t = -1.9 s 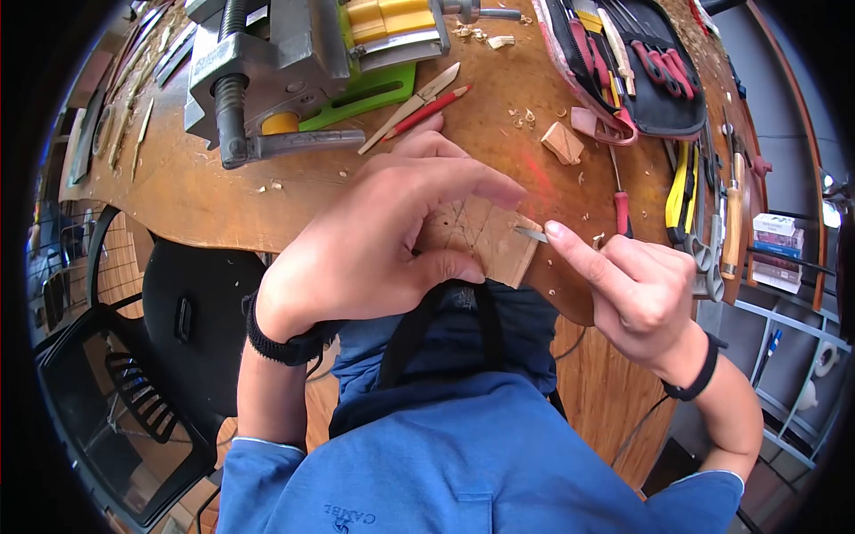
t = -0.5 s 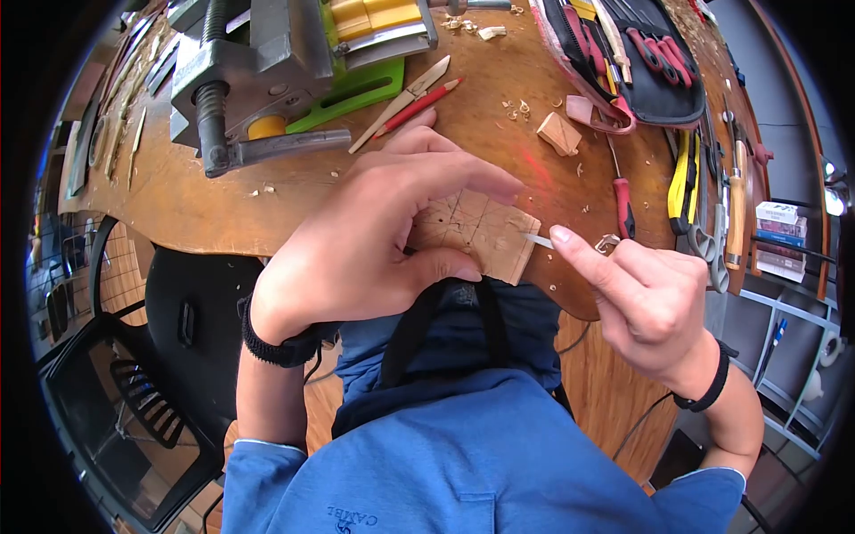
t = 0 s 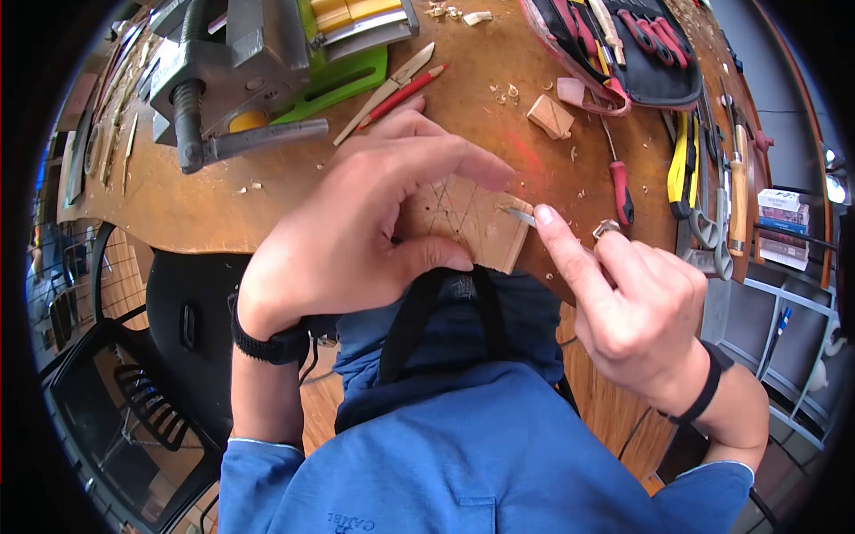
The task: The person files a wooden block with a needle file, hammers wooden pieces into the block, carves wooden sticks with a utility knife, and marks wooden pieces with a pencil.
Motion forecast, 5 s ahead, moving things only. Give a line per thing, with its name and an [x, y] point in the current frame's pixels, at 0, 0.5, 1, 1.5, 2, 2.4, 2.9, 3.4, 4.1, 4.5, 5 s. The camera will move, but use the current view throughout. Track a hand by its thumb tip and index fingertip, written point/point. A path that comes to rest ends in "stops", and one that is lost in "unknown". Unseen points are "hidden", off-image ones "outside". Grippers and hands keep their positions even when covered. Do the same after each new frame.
thin metal needle file: [525, 218] [521, 214] [517, 211] [525, 216] [516, 212] [515, 211] [512, 211] [520, 215] [513, 208] [517, 218] [508, 212]
left hand: [461, 273]/[494, 181] [467, 275]/[495, 185] [465, 268]/[438, 214] [456, 260]/[470, 175] [450, 259]/[483, 144] [454, 259]/[489, 154] [454, 259]/[486, 152] [453, 258]/[485, 159] [454, 262]/[484, 165] [457, 263]/[482, 167] [453, 271]/[478, 184]
right hand: [598, 279]/[541, 209] [584, 258]/[537, 209] [595, 268]/[539, 200] [583, 258]/[540, 206] [595, 268]/[535, 205] [584, 269]/[531, 200] [573, 259]/[529, 203] [602, 265]/[543, 203] [570, 253]/[530, 201] [599, 264]/[539, 207] [593, 248]/[528, 196]

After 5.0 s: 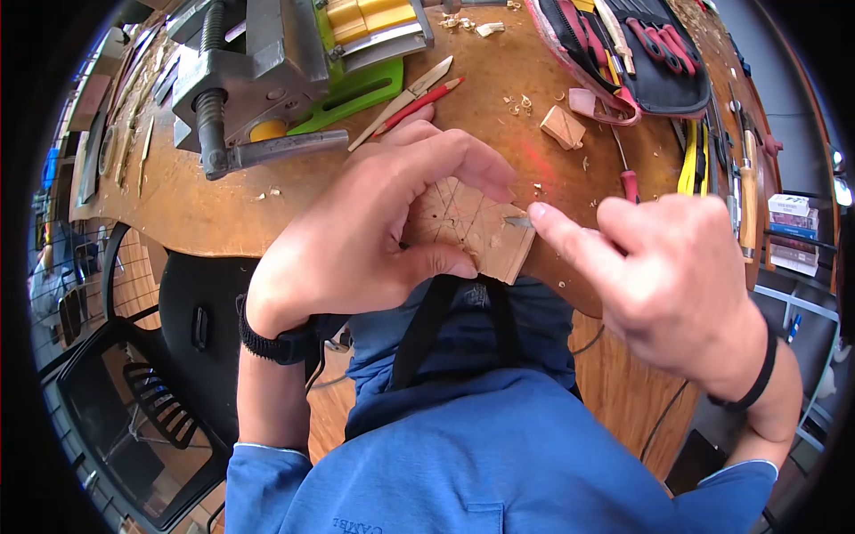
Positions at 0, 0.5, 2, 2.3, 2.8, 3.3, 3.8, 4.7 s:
rectangular wooden block with pencil lines: [470, 231] [470, 230] [521, 230] [532, 219] [527, 220] [516, 219] stops
thin metal needle file: [521, 222] [523, 229] [554, 223] [544, 256] [537, 253] [533, 249] [529, 251] [535, 248]
left hand: [468, 278]/[492, 194] [468, 278]/[493, 198] [503, 304]/[513, 110] [490, 278]/[512, 123] [486, 267]/[487, 185] [484, 266]/[474, 191] stops
right hand: [604, 257]/[541, 206] [591, 260]/[540, 221] [621, 269]/[585, 213] [626, 300]/[576, 248] [622, 296]/[571, 246] [616, 290]/[566, 241] [613, 308]/[568, 246] [630, 269]/[556, 236]

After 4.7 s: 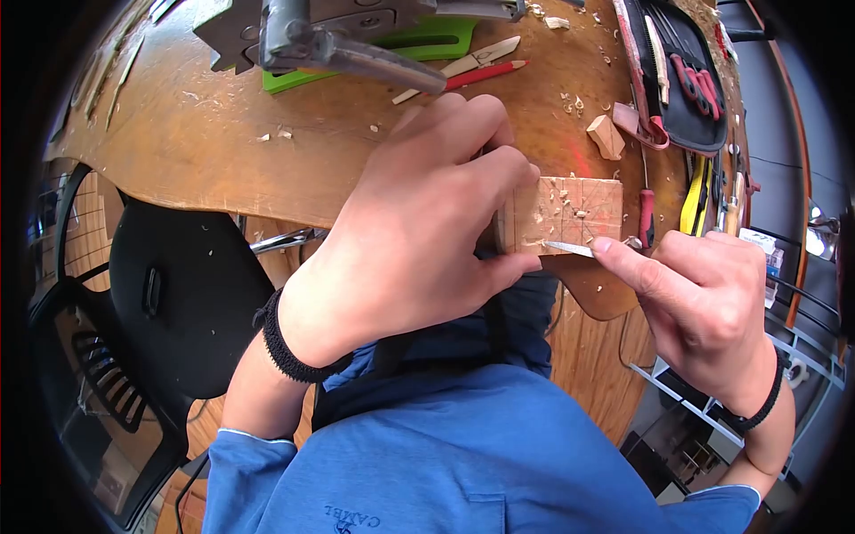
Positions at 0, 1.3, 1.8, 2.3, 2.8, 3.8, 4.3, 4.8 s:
left hand: [508, 255]/[528, 179] [514, 260]/[537, 178] [513, 261]/[540, 182] [510, 256]/[541, 180] stops
right hand: [653, 282]/[605, 243] [648, 286]/[605, 243] [661, 257]/[607, 233] [654, 252]/[597, 235] [638, 281]/[599, 246] [653, 279]/[603, 241] [633, 277]/[582, 240] [646, 271]/[598, 234]

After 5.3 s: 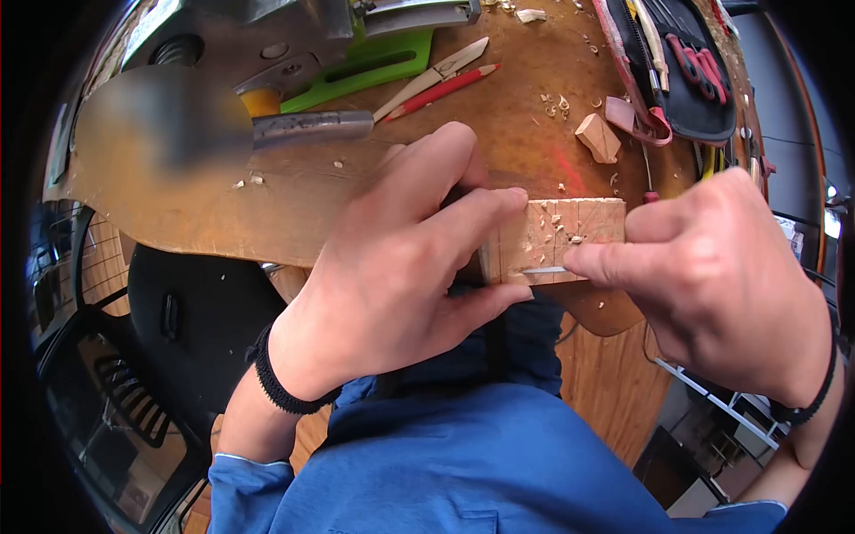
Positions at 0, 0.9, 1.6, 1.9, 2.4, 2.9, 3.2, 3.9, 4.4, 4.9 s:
thin metal needle file: [545, 270] [557, 278] [537, 274] [547, 269] [564, 262] [555, 279] [548, 271] [559, 269] [552, 282] [551, 281]
left hand: [502, 290]/[524, 198] [500, 284]/[523, 198] [506, 284]/[483, 236] [508, 284]/[484, 240] [501, 286]/[519, 204] stops
right hand: [661, 286]/[594, 256] [638, 314]/[594, 268] [603, 264]/[619, 265] [648, 291]/[598, 254] [637, 294]/[590, 263] [636, 327]/[597, 272] [636, 319]/[604, 266] [626, 293]/[586, 267] [639, 327]/[604, 278] [640, 317]/[589, 267]

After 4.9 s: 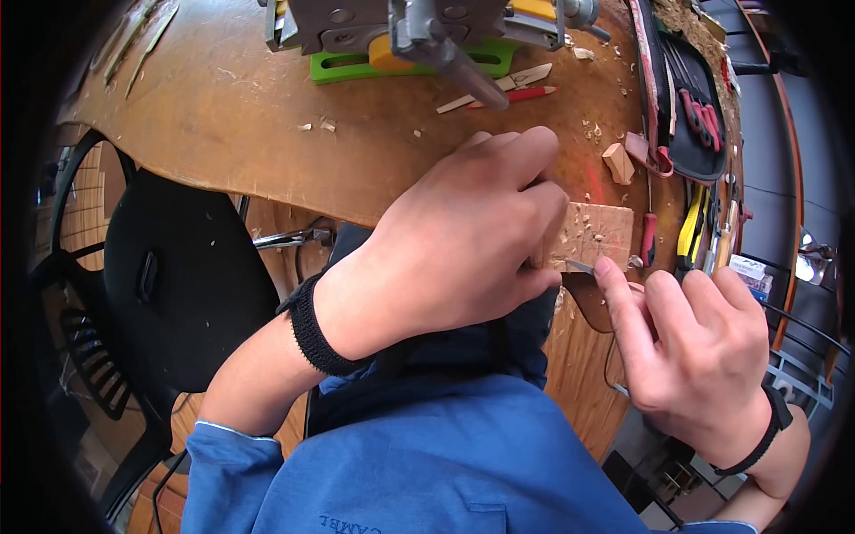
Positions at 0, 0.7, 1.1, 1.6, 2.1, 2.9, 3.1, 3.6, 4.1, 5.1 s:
rectangular wooden block with pencil lines: [588, 236] [585, 238] [587, 236] [579, 236] [585, 238] [668, 162] [692, 153] [595, 230] [619, 223] [619, 223]
thin metal needle file: [583, 267] [574, 257] [571, 263] [577, 257] [583, 253] [661, 225] [647, 218] [644, 172] [648, 184] [636, 191]
small wooden wedge piece: [617, 163] [617, 163] [617, 163] [617, 163] [617, 163] [617, 163] [617, 163] [617, 163] [617, 163] [545, 198]
left hand: [534, 270]/[562, 204] [535, 272]/[567, 204] [535, 275]/[570, 200] [533, 275]/[568, 204] [533, 272]/[572, 200] [584, 241]/[665, 213] [602, 209]/[693, 185] [540, 266]/[573, 186] [613, 230]/[643, 210] [551, 219]/[580, 205]
right hand: [650, 301]/[617, 256] [637, 280]/[611, 255] [636, 288]/[612, 265] [649, 267]/[627, 239] [620, 276]/[605, 259] [686, 281]/[693, 248] [676, 278]/[680, 242] [658, 249]/[664, 214] [654, 235]/[661, 210] [672, 209]/[664, 192]

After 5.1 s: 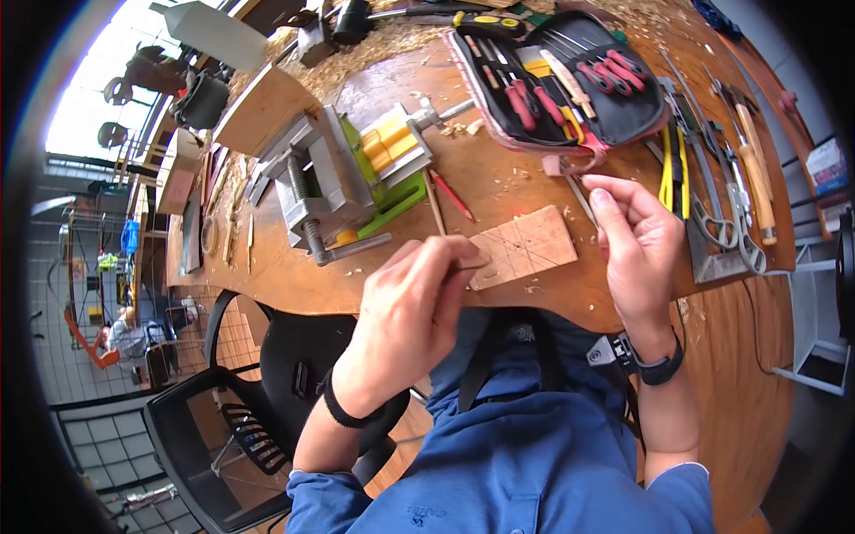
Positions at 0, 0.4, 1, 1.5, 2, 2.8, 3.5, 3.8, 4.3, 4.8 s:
rectangular wooden block with pencil lines: [518, 247] [518, 247] [518, 247] [518, 247] [518, 247] [495, 246] [484, 243] [488, 241] stops
thin metal needle file: [580, 195] [541, 162] stops
small wooden wedge piece: [473, 258] [477, 268] [468, 278] [482, 271] [491, 275] [491, 264] [500, 262] [497, 264] [491, 266] [500, 263]
left hand: [459, 274]/[466, 258] [464, 273]/[473, 246] [463, 271]/[483, 254] [474, 284]/[486, 252] [478, 283]/[499, 254] [487, 306]/[464, 213] [482, 287]/[439, 213] [480, 284]/[436, 211] [486, 291]/[444, 220] [489, 285]/[441, 213]
right hand: [597, 193]/[584, 183] [595, 196]/[585, 186] [597, 198]/[585, 184] [595, 197]/[583, 180] [595, 195]/[582, 185] [508, 275]/[490, 261] [492, 279]/[477, 248] [507, 275]/[477, 248] [500, 274]/[470, 250] [501, 271]/[477, 252]

